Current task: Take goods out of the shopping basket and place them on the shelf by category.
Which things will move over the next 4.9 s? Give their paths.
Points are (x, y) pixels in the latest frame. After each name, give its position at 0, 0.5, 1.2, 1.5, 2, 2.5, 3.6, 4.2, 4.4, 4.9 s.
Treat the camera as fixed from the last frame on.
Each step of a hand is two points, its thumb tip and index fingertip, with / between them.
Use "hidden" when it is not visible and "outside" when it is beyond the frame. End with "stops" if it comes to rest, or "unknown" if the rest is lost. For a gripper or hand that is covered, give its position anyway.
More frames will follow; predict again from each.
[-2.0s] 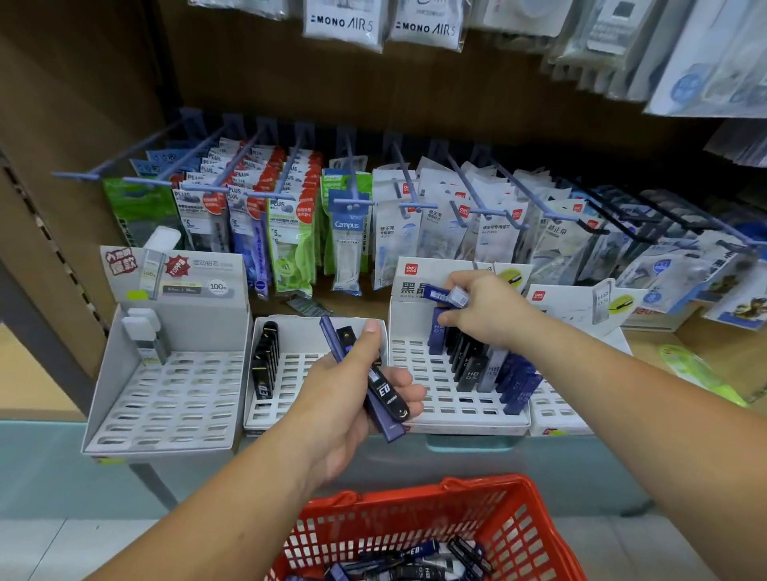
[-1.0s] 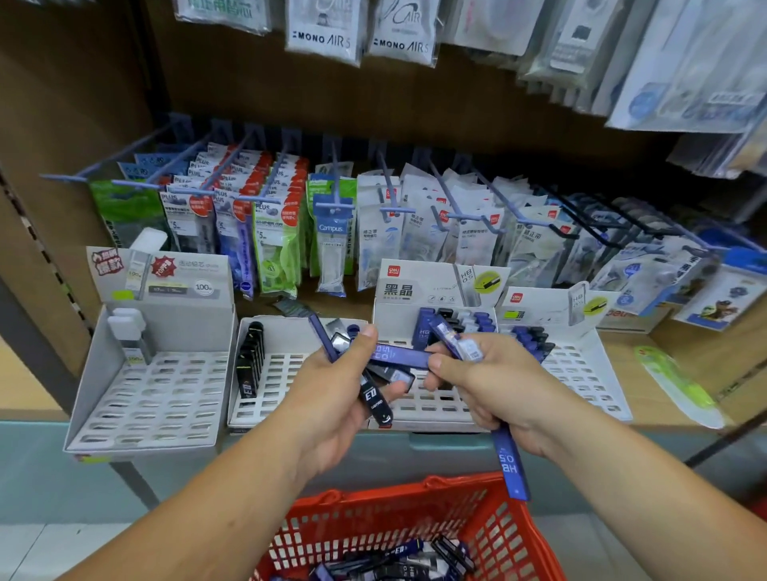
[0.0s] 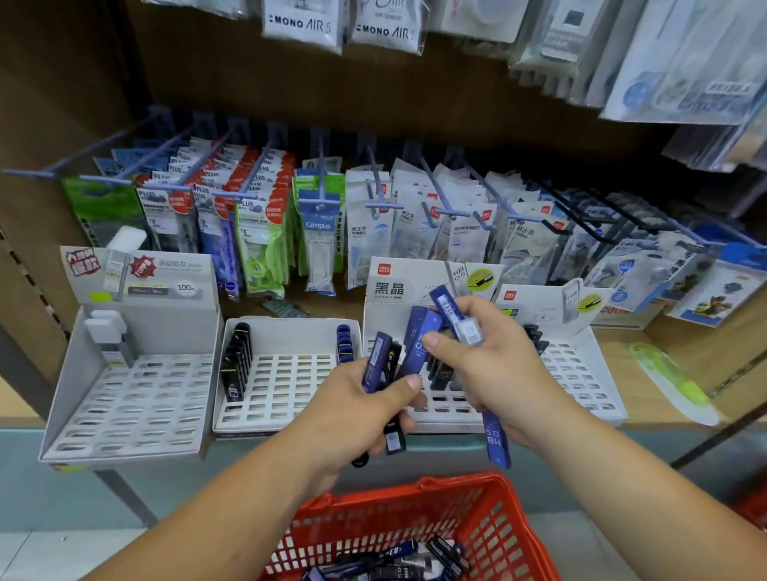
blue HB pencil lead case: (419, 345) (423, 324) (419, 334) (416, 340) (417, 339) (418, 337) (418, 337) (418, 337) (418, 337) hidden
blue HB 0.5 pencil lead case: (495, 436) hidden hidden hidden hidden (470, 434) (456, 400) (421, 377) (413, 357) (426, 350)
clear grey pencil lead case: (469, 331) (461, 293) (442, 302) (441, 314) (424, 331) hidden (518, 397) (514, 411) (482, 407) (481, 390)
navy EB pencil lead case: (451, 310) (443, 280) (423, 296) (422, 314) (392, 324) (506, 337) (493, 382) (494, 372) (471, 366) (492, 365)
black HB pencil lead case: (393, 425) (378, 402) (359, 343) (355, 342) hidden hidden (387, 332) (375, 327) (387, 306) (414, 302)
black EB pencil lead case: (361, 455) (363, 423) (361, 412) (361, 409) hidden hidden hidden hidden hidden hidden
violet-blue pencil lead case: (376, 361) (341, 348) (340, 344) (331, 347) (375, 378) (393, 395) (369, 352) (357, 345) (367, 325) (398, 314)
left hand: (414, 375)/(413, 379) (387, 348)/(392, 372) (396, 344)/(383, 370) (388, 343)/(386, 369) (434, 408)/(411, 413) (456, 402)/(443, 434) (431, 366)/(431, 378) (398, 359)/(406, 364) (403, 332)/(410, 345) (418, 324)/(419, 330)
right hand: (428, 333)/(433, 323) (433, 304)/(441, 297) (424, 317)/(429, 308) (422, 332)/(430, 324) (378, 344)/(396, 360) (519, 258)/(503, 332) (478, 382)/(478, 409) (497, 354)/(481, 403) (469, 377)/(444, 393) (477, 365)/(464, 367)

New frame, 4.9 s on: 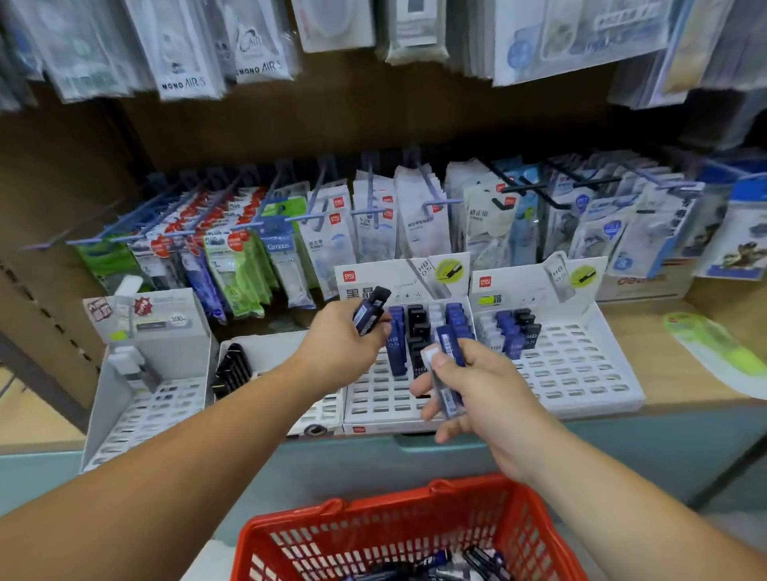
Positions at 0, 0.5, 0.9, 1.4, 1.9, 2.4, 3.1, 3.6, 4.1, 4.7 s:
clear grey pencil lead case: (442, 381) (434, 369) (433, 370) (422, 381) (481, 400) (504, 350) (509, 354) hidden hidden hidden
navy EB pencil lead case: (452, 353) (450, 353) (455, 357) (440, 369) (488, 367) (548, 378) (575, 384) (574, 352) (582, 354) (528, 340)
black HB pencil lead case: (378, 302) (388, 301) (390, 317) (371, 323) (420, 332) (513, 306) (530, 316) (533, 343) (531, 360) (455, 358)
violet-blue pencil lead case: (363, 316) (374, 315) (373, 328) (355, 340) (403, 348) (491, 310) (507, 307) (511, 342) (477, 361) (394, 332)
left hand: (385, 323)/(386, 329) (392, 319)/(391, 321) (387, 335)/(387, 341) (403, 346)/(397, 361) (455, 369)/(438, 374) (497, 331)/(497, 326) (515, 344)/(510, 338) (552, 392)/(524, 382) (517, 397)/(512, 391) (441, 348)/(442, 353)
right hand: (435, 356)/(423, 359) (436, 365)/(418, 363) (437, 366)/(423, 359) (426, 379)/(408, 373) (474, 377)/(461, 376) (545, 380)/(530, 381) (563, 382)/(552, 373) (539, 335)/(536, 340) (540, 352)/(551, 342) (489, 337)/(501, 338)

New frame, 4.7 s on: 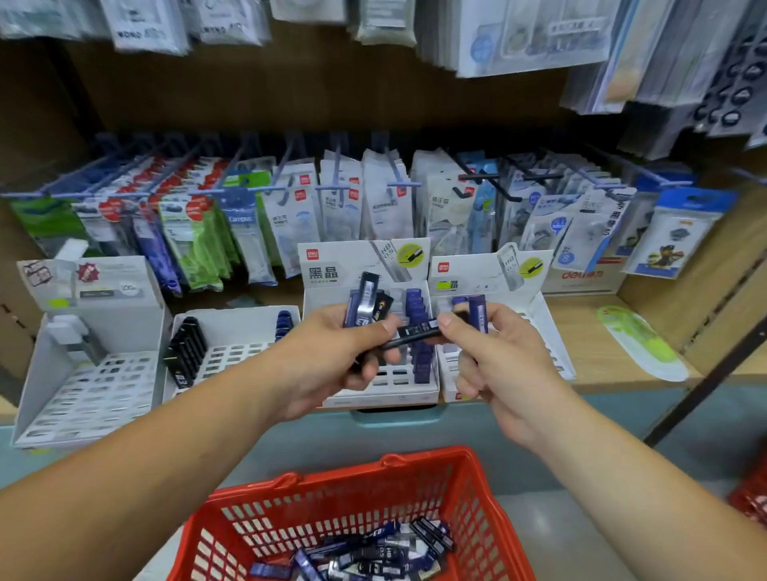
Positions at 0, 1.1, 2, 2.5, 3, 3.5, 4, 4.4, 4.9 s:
navy EB pencil lead case: (477, 320) (450, 357) (442, 353) (433, 354) (430, 320) (431, 318) (419, 346) (417, 359) (381, 368)
black HB pencil lead case: (410, 334) (372, 352) (376, 355) (374, 357) (372, 355) (370, 353) (367, 350) hidden hidden
black EB pencil lead case: hidden hidden hidden hidden (356, 330) (374, 356) (365, 354) (371, 365) (301, 349)
black EB pencil lead case: (367, 296) (370, 303) (384, 325) (388, 326) (366, 324) (343, 321) (318, 318) (313, 323) (233, 315)
violet-blue pencil lead case: (354, 308) (345, 315) (360, 323) (368, 329) (334, 342) (323, 377) (305, 325) (298, 330) (221, 321)
left hand: (397, 324)/(399, 330) (363, 323)/(353, 336) (377, 336)/(375, 336) (374, 344)/(374, 342) (378, 363)/(357, 381) (361, 408)/(333, 405) (345, 345)/(343, 346) (340, 349)/(333, 356) (262, 334)/(261, 347)
right hand: (442, 315)/(453, 317) (437, 329)/(426, 344) (434, 344)/(430, 338) (427, 345)/(433, 338) (401, 321)/(393, 325) (397, 321)/(397, 334) (392, 345)/(380, 347) (389, 352)/(383, 363) (374, 360)/(344, 374)

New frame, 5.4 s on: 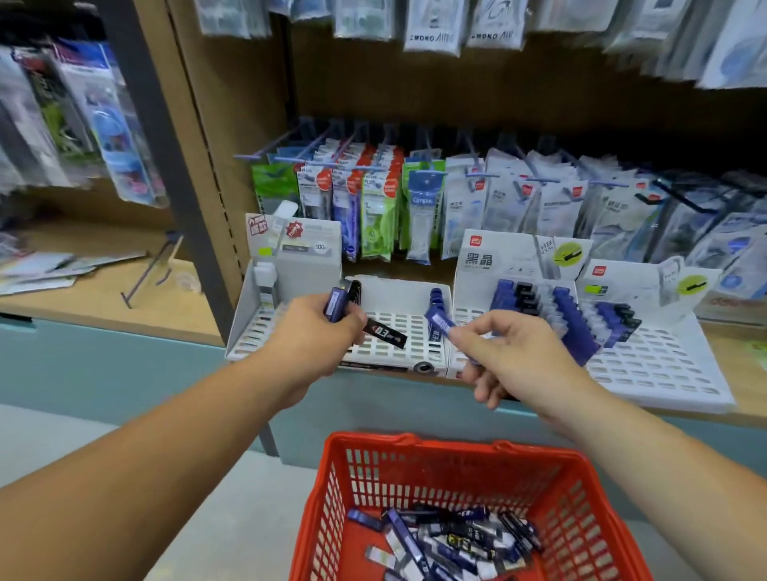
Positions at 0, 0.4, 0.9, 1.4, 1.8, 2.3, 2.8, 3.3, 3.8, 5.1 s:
navy EB pencil lead case: (448, 329) (437, 322) (435, 309) (436, 324) stops
black EB pencil lead case: (383, 332) (392, 330) (375, 325) (377, 327) (370, 322) (343, 325) (363, 348) (372, 338) (377, 324) (342, 333)
black EB pencil lead case: (351, 295) (363, 291) (353, 289) (355, 292) (346, 291) (319, 288) (329, 292) (344, 291) (316, 286) (321, 322)
violet-blue pencil lead case: (336, 304) (353, 301) (343, 300) (344, 304) (334, 302) (306, 297) (313, 298) (330, 298) (304, 293) (293, 330)
left hand: (359, 311)/(362, 324) (368, 310)/(372, 317) (364, 308)/(356, 318) (366, 310)/(362, 317) (356, 307)/(354, 315) (329, 303)/(332, 304) (346, 319)/(345, 313) (357, 318)/(351, 312) (338, 300)/(329, 314) (307, 342)/(313, 339)
right hand: (452, 330)/(459, 347) (457, 327)/(447, 317) (444, 301)/(444, 299) (447, 320)/(441, 309) (448, 322)/(439, 317) (437, 320)/(432, 317) (358, 331)/(352, 314) (459, 319)/(446, 312) (380, 317)/(370, 295) (349, 319)/(343, 314)

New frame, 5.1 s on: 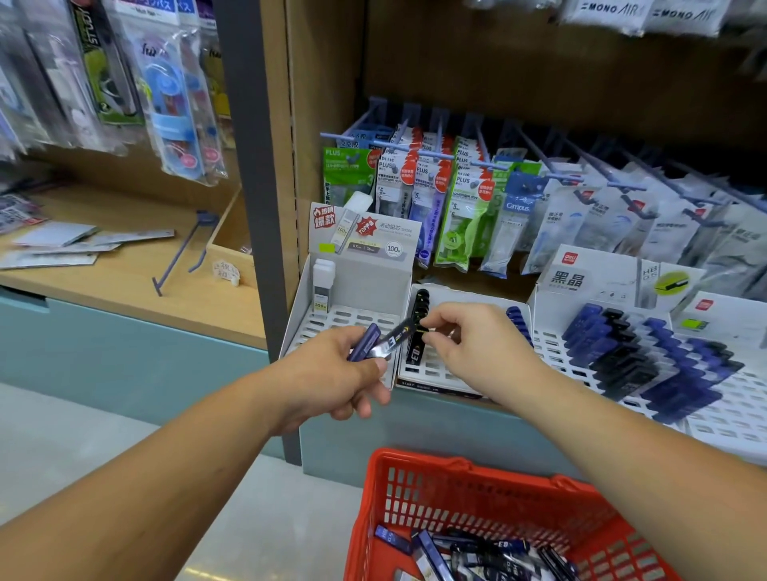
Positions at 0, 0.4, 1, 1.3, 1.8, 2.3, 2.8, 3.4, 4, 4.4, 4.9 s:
black EB pencil lead case: (395, 337) (409, 336) (435, 342) (425, 345) (424, 349) hidden hidden (415, 352) stops
violet-blue pencil lead case: (364, 344) (372, 333) (379, 320) (375, 336) (372, 352) (423, 347) (584, 368) outside (722, 384) (711, 383) (711, 383)
left hand: (381, 360)/(386, 357) (395, 346)/(399, 344) (408, 320)/(403, 318) (379, 334)/(379, 351) (385, 329)/(392, 338) (407, 338)/(401, 327) (563, 368)/(561, 386) (709, 416)/(734, 422) (681, 421)/(699, 427) (668, 432)/(682, 433) outside
right hand: (424, 335)/(418, 329) (432, 329)/(431, 328) (432, 335)/(424, 302) (433, 341)/(433, 329) (425, 348)/(428, 327) (454, 356)/(446, 336) (621, 353)/(622, 362) outside (744, 382)/(754, 380) (738, 390)/outside outside

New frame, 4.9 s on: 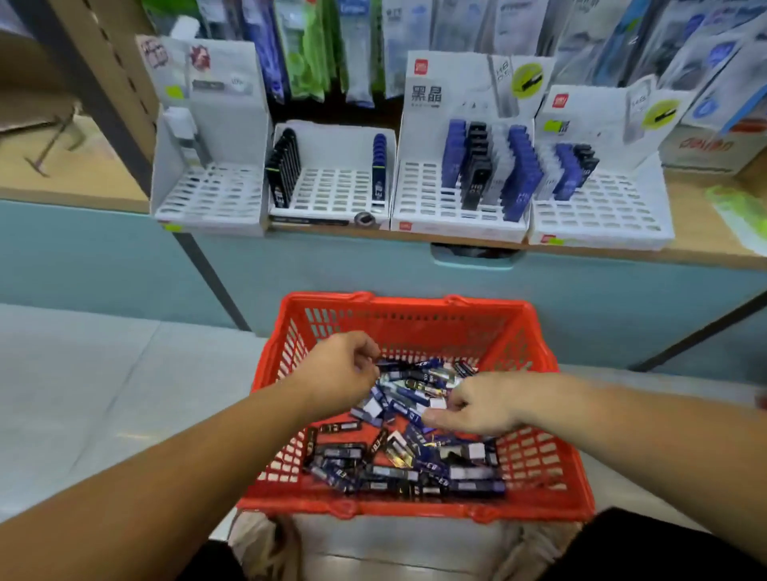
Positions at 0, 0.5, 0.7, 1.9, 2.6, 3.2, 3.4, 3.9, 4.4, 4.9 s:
small bunch of dark lead cases: hidden hidden hidden (366, 389) (368, 387) (386, 374) (389, 376) (399, 371) (379, 369) (349, 357)
bunch of black and clear lead cases: hidden hidden hidden (446, 391) (445, 379) (434, 385) (433, 387) (437, 388) (443, 379) (438, 361)
left hand: (369, 367)/(376, 362) (342, 457)/(345, 427) (334, 486)/(362, 420) (371, 442)/(351, 404) (379, 413)/(347, 372) (413, 397)/(374, 383) (418, 397)/(382, 377) (421, 383)/(405, 375) (402, 368)/(388, 369) (370, 357)/(362, 356)
right hand: (422, 413)/(463, 424) (434, 463)/(447, 428) (456, 491)/(449, 422) (427, 415)/(444, 388) (425, 398)/(462, 366) (415, 412)/(439, 372) (416, 412)/(439, 378) (418, 413)/(434, 380) (427, 399)/(436, 380) (418, 382)/(429, 368)

